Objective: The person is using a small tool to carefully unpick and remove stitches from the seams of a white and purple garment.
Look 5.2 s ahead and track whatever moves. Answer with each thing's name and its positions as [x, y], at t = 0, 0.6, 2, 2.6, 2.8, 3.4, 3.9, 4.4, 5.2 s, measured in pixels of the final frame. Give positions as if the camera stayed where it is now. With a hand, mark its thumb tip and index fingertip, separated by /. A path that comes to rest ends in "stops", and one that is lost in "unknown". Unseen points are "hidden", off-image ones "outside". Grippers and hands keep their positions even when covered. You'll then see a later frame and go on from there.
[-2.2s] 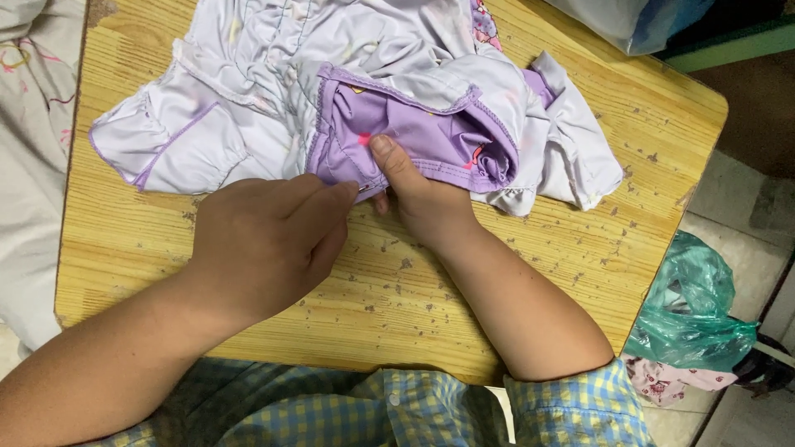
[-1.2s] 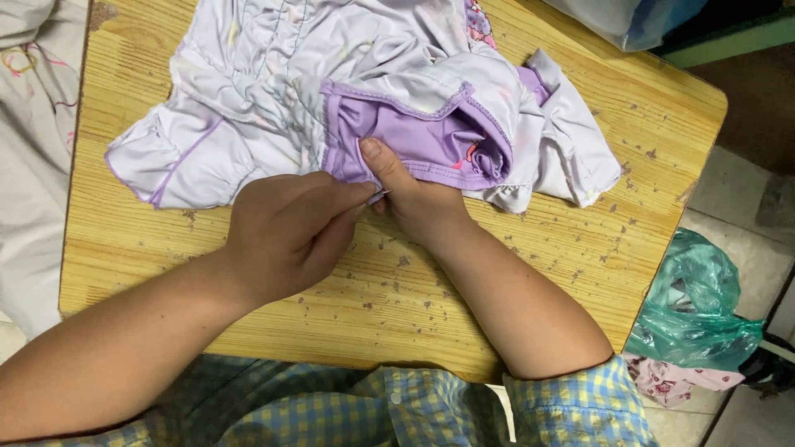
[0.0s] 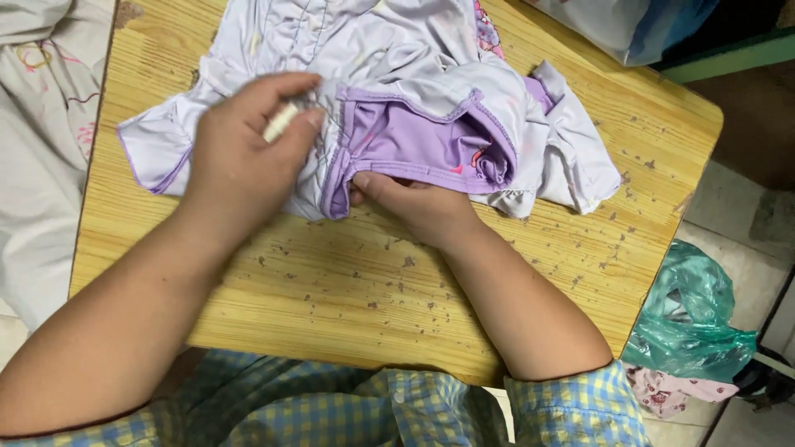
white and purple garment: [370, 97] [340, 86] [316, 81] [312, 93] stops
seam ripper with cream handle: [286, 118] [217, 54] [213, 114] [332, 202] [331, 201] [328, 199] [335, 203] [335, 199] [319, 194]
left hand: [318, 117]/[317, 75] [226, 61]/[216, 60] [255, 106]/[232, 76] [324, 214]/[327, 199] [322, 212]/[326, 199] [313, 211]/[320, 198] [326, 215]/[328, 201] [328, 211]/[328, 198] [308, 201]/[315, 190]
right hand: [354, 178]/[351, 174] [392, 194]/[375, 201] [367, 183]/[360, 138] [375, 183]/[364, 139] [373, 181]/[362, 134] [369, 182]/[359, 142] [367, 177]/[357, 133] [365, 179]/[354, 134] [345, 216]/[338, 182]

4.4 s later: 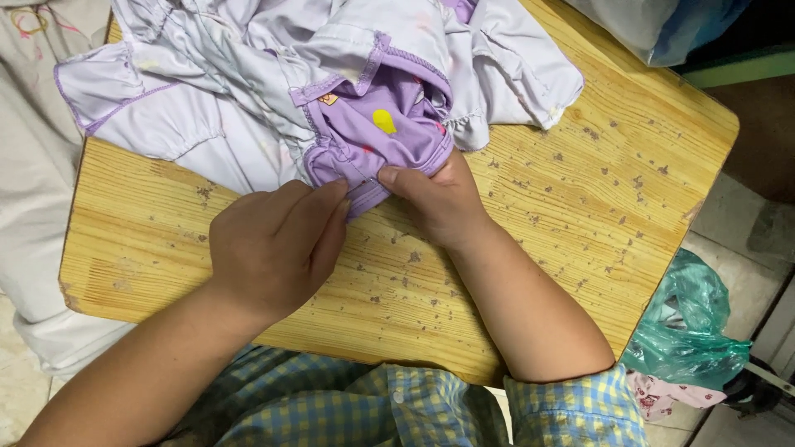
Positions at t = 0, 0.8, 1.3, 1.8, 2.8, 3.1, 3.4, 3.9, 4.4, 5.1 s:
white and purple garment: [329, 81] [333, 80] [339, 84] [335, 82] [334, 76] [316, 44] [322, 57] [316, 34] [321, 43] [332, 60]
seam ripper with cream handle: [348, 191] [333, 185] [325, 202] [317, 218] [275, 114] [180, 85] [257, 132] [201, 68] [209, 75] [347, 181]
left hand: [340, 203]/[341, 190] [321, 192]/[328, 180] [212, 158]/[242, 166] [350, 208]/[349, 189] [282, 127]/[278, 70] [200, 95]/[212, 79] [297, 156]/[284, 119] [230, 53]/[223, 63] [238, 57]/[233, 64] [329, 204]/[339, 183]
right hand: [378, 171]/[369, 124] [356, 209]/[351, 174] [350, 221]/[337, 178] [361, 206]/[353, 175] [401, 184]/[380, 155] [415, 169]/[401, 165] [360, 171]/[361, 168] [397, 145]/[391, 149] [352, 175]/[352, 133] [397, 158]/[370, 120]

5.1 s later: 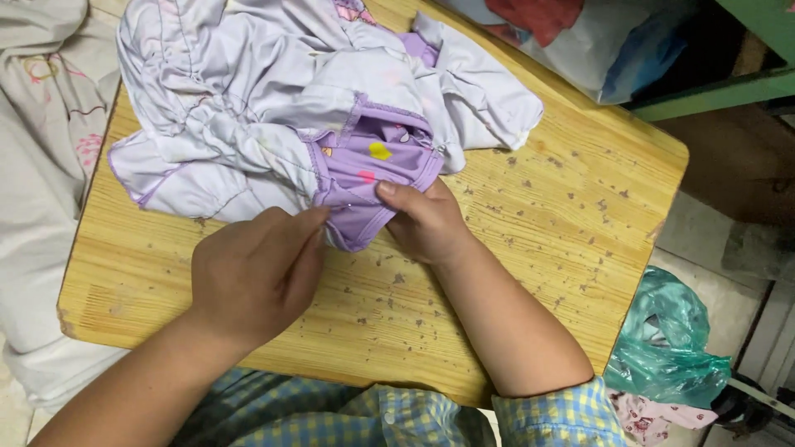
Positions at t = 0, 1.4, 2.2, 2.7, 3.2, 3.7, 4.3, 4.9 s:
seam ripper with cream handle: [330, 210] [343, 208] [288, 203] [324, 204] [325, 207] [334, 214] [339, 208] [337, 208]
left hand: [313, 230]/[323, 212] [327, 228]/[337, 209] [286, 213]/[292, 189] [311, 220]/[320, 206] [313, 227]/[323, 206] [316, 237]/[327, 216] [323, 235]/[334, 211] [323, 229]/[331, 211]
right hand: [376, 189]/[351, 156] [373, 190]/[352, 152] [354, 210]/[346, 152] [361, 204]/[354, 155] [359, 205]/[352, 151] [359, 202]/[346, 169] [360, 201]/[355, 163] [368, 199]/[361, 159]

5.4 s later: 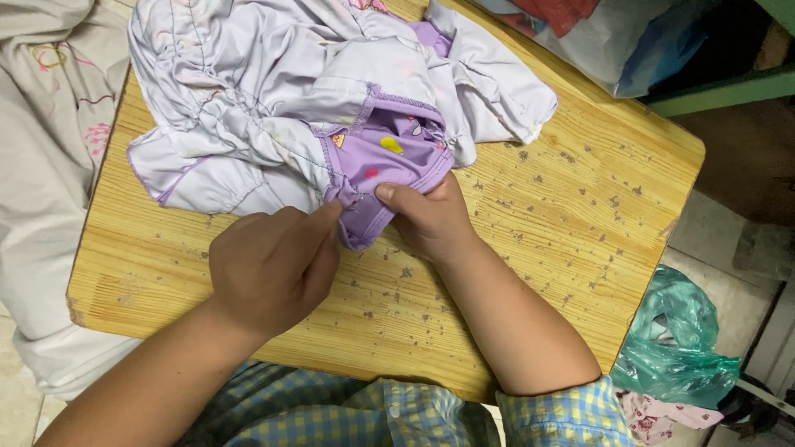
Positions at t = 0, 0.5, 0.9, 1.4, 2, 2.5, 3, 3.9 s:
seam ripper with cream handle: [344, 205] [342, 204] [340, 206] [292, 181] [258, 180] [317, 227] [328, 225] [336, 229]
left hand: [324, 225]/[335, 210] [326, 225]/[335, 206] [329, 235]/[340, 211] [303, 181]/[304, 162] [274, 176]/[276, 169] [324, 235]/[330, 213] [328, 239]/[328, 232] [322, 243]/[329, 231]
right hand: [377, 191]/[369, 150] [370, 196]/[366, 150] [369, 200]/[370, 162] [363, 209]/[357, 179] [357, 191]/[352, 172] [368, 177]/[356, 171] [373, 179]/[355, 159] [372, 175]/[354, 161]

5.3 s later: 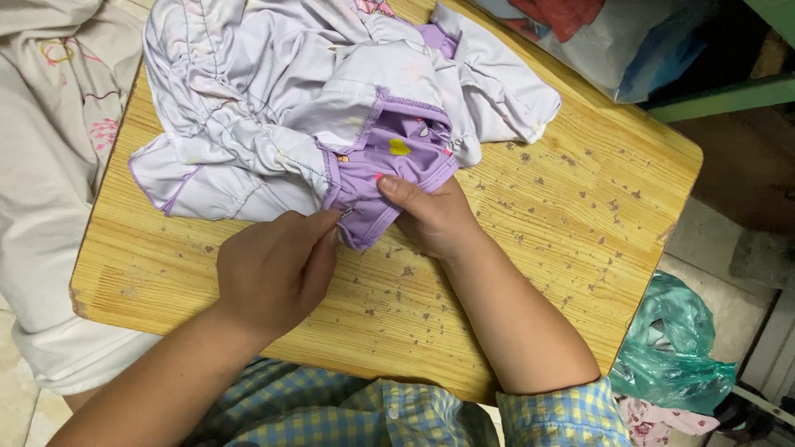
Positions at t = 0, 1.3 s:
seam ripper with cream handle: [340, 216] [318, 216]
left hand: [332, 232]/[334, 225] [314, 226]/[320, 202]
right hand: [377, 172]/[360, 161] [358, 218]/[353, 167]

